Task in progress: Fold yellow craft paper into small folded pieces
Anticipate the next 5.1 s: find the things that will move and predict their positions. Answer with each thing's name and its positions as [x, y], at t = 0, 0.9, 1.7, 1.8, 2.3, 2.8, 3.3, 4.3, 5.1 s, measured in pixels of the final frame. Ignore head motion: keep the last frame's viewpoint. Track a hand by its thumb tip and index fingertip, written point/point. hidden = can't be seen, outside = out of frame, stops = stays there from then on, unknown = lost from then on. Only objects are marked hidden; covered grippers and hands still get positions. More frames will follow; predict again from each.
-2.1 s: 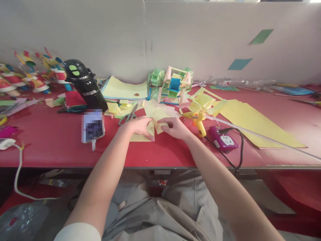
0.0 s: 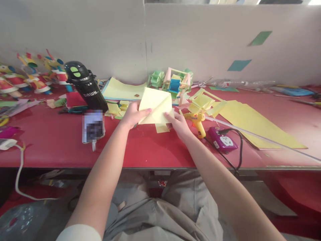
pale yellow square paper: [155, 107] [157, 125] [159, 106] [159, 108] [158, 107] [156, 106] [160, 123] stops
left hand: [154, 111]/[152, 105] [155, 117]/[153, 121] [159, 115]/[157, 103] [161, 115]/[158, 103] [156, 103]/[162, 101] [159, 110]/[156, 103] [164, 118]/[163, 109] [165, 115]/[160, 109] [164, 113]/[162, 111]
right hand: [165, 111]/[167, 122] [167, 118]/[165, 116] [163, 115]/[162, 115] [165, 114]/[165, 113] [156, 125]/[153, 121] [160, 118]/[164, 125] [165, 112]/[164, 116] [166, 111]/[166, 120] [170, 109]/[168, 115]

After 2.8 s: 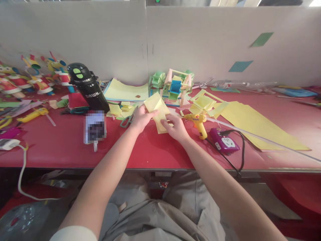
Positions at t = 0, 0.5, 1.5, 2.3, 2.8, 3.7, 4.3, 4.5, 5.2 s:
pale yellow square paper: [157, 107] [162, 124] [159, 125] [161, 125] [161, 125] [162, 127] [164, 122] stops
left hand: [161, 111]/[157, 104] [166, 119]/[164, 110] [166, 117]/[162, 110] [165, 115]/[164, 112] [161, 111]/[158, 117] [159, 108]/[157, 112] [166, 118]/[164, 119] stops
right hand: [162, 119]/[166, 126] [167, 113]/[165, 117] [167, 112]/[167, 121] [171, 110]/[169, 116] [170, 111]/[172, 118] [168, 112]/[170, 119] [175, 108]/[174, 114] stops

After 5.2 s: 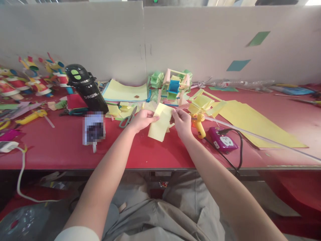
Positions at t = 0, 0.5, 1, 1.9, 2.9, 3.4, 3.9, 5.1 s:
pale yellow square paper: [160, 122] [161, 122] [160, 117] [162, 124] [159, 129] [159, 128] [159, 127] [161, 121]
left hand: [163, 119]/[161, 117] [162, 124]/[160, 119] [156, 118]/[155, 110] [159, 115]/[158, 112] [161, 118]/[157, 111] [158, 111]/[155, 111] [156, 108]/[154, 113] [159, 114]/[157, 116]
right hand: [172, 108]/[171, 115] [174, 107]/[173, 115] [169, 117]/[165, 106] [165, 112]/[165, 119] [164, 114]/[164, 119] [165, 113]/[166, 119] [166, 113]/[166, 118] [172, 108]/[172, 114]

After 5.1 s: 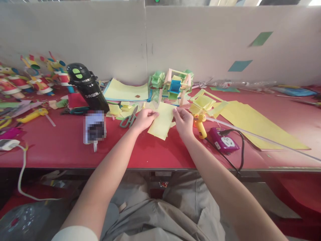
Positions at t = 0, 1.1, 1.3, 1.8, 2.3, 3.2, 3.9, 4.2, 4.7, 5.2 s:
pale yellow square paper: [162, 121] [158, 126] [158, 127] [161, 122] [164, 117] [167, 117] [162, 119] [161, 119] [160, 121] [162, 122]
left hand: [160, 114]/[158, 116] [156, 109]/[157, 112] [155, 107]/[153, 115] [163, 114]/[158, 120] [163, 115]/[160, 117] [166, 126]/[158, 127] [160, 114]/[159, 117] [159, 113]/[158, 111] [157, 111]/[159, 112] [159, 113]/[160, 111]
right hand: [173, 108]/[173, 114] [166, 112]/[167, 118] [166, 113]/[167, 118] [172, 109]/[171, 114] [176, 107]/[175, 112] [180, 105]/[177, 110] [169, 111]/[167, 112] [165, 114]/[163, 112] stops

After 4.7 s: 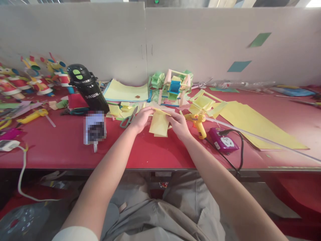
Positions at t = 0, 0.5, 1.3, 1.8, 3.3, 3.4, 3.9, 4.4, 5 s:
right hand: [165, 115]/[161, 112] [166, 115]/[162, 112] [167, 115]/[163, 112] [160, 121]/[163, 116] [160, 126]/[156, 113] [158, 126]/[157, 112] [162, 117]/[162, 117] [162, 117]/[165, 117] [164, 114]/[164, 117]

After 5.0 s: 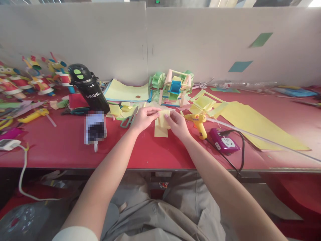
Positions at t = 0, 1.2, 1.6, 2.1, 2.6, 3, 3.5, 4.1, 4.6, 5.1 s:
left hand: [162, 114]/[162, 110] [154, 113]/[158, 110] [158, 113]/[159, 111] [159, 114]/[160, 111] stops

